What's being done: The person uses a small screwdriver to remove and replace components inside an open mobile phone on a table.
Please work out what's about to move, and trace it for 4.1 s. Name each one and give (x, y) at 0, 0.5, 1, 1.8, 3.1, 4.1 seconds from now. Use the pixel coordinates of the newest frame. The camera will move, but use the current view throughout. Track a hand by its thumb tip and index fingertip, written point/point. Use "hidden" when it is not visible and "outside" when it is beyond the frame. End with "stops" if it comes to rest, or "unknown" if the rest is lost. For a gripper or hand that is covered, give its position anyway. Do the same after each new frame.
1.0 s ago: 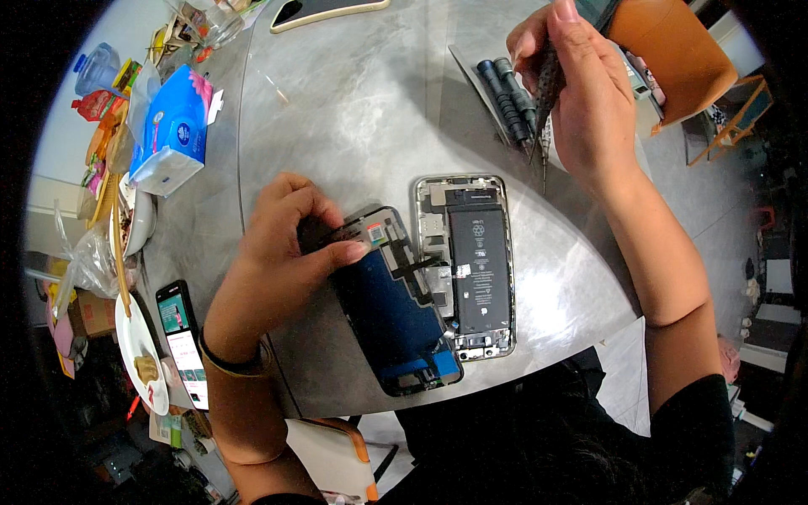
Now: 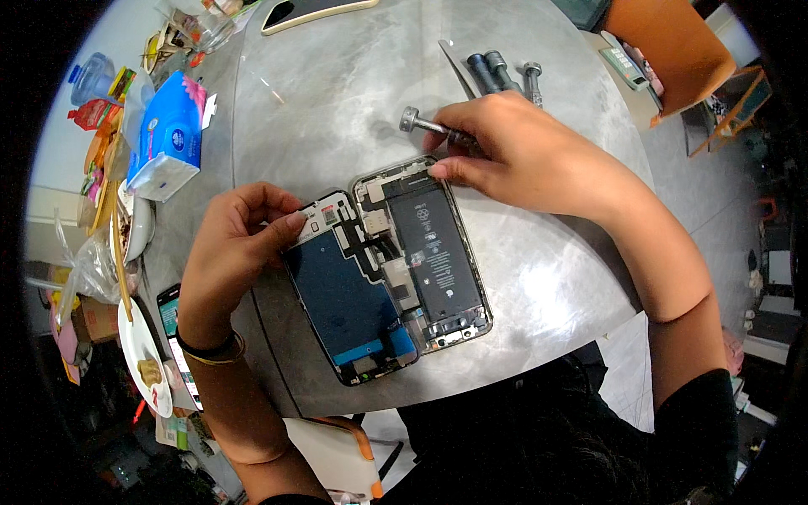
phone display panel with blue backing: (347, 290) (342, 289) (336, 286) (298, 256) (314, 278) (345, 287)
open phone body with battery: (423, 252) (424, 255) (425, 253) (397, 199) (424, 216) (426, 247)
silver precision screwdriver: (457, 136) (479, 121) (462, 140) (471, 101) (480, 100) (452, 133)
left hand: (301, 219)/(296, 213) (310, 207)/(312, 185) (311, 205)/(311, 177) (267, 167)/(271, 146) (256, 181)/(276, 148) (293, 205)/(300, 172)
right hand: (439, 172)/(453, 155) (438, 145)/(435, 147) (421, 186)/(413, 157) (420, 85)/(398, 86) (431, 101)/(404, 99) (431, 161)/(419, 156)

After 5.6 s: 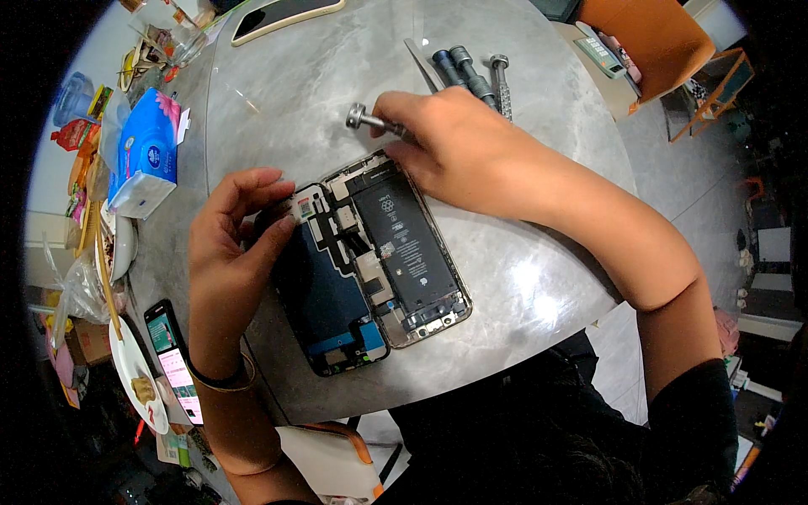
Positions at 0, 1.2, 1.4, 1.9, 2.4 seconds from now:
silver precision screwdriver: (407, 133) (423, 154) (423, 169) (418, 242) (415, 250)
left hand: (287, 221)/(277, 175) (280, 203)/(278, 176) (281, 200)/(277, 176) (277, 198)/(274, 176) (276, 193)/(274, 173)
right hand: (398, 140)/(384, 127) (386, 120)/(379, 173) (400, 129)/(381, 184) (396, 233)/(409, 268) (388, 262)/(435, 247)

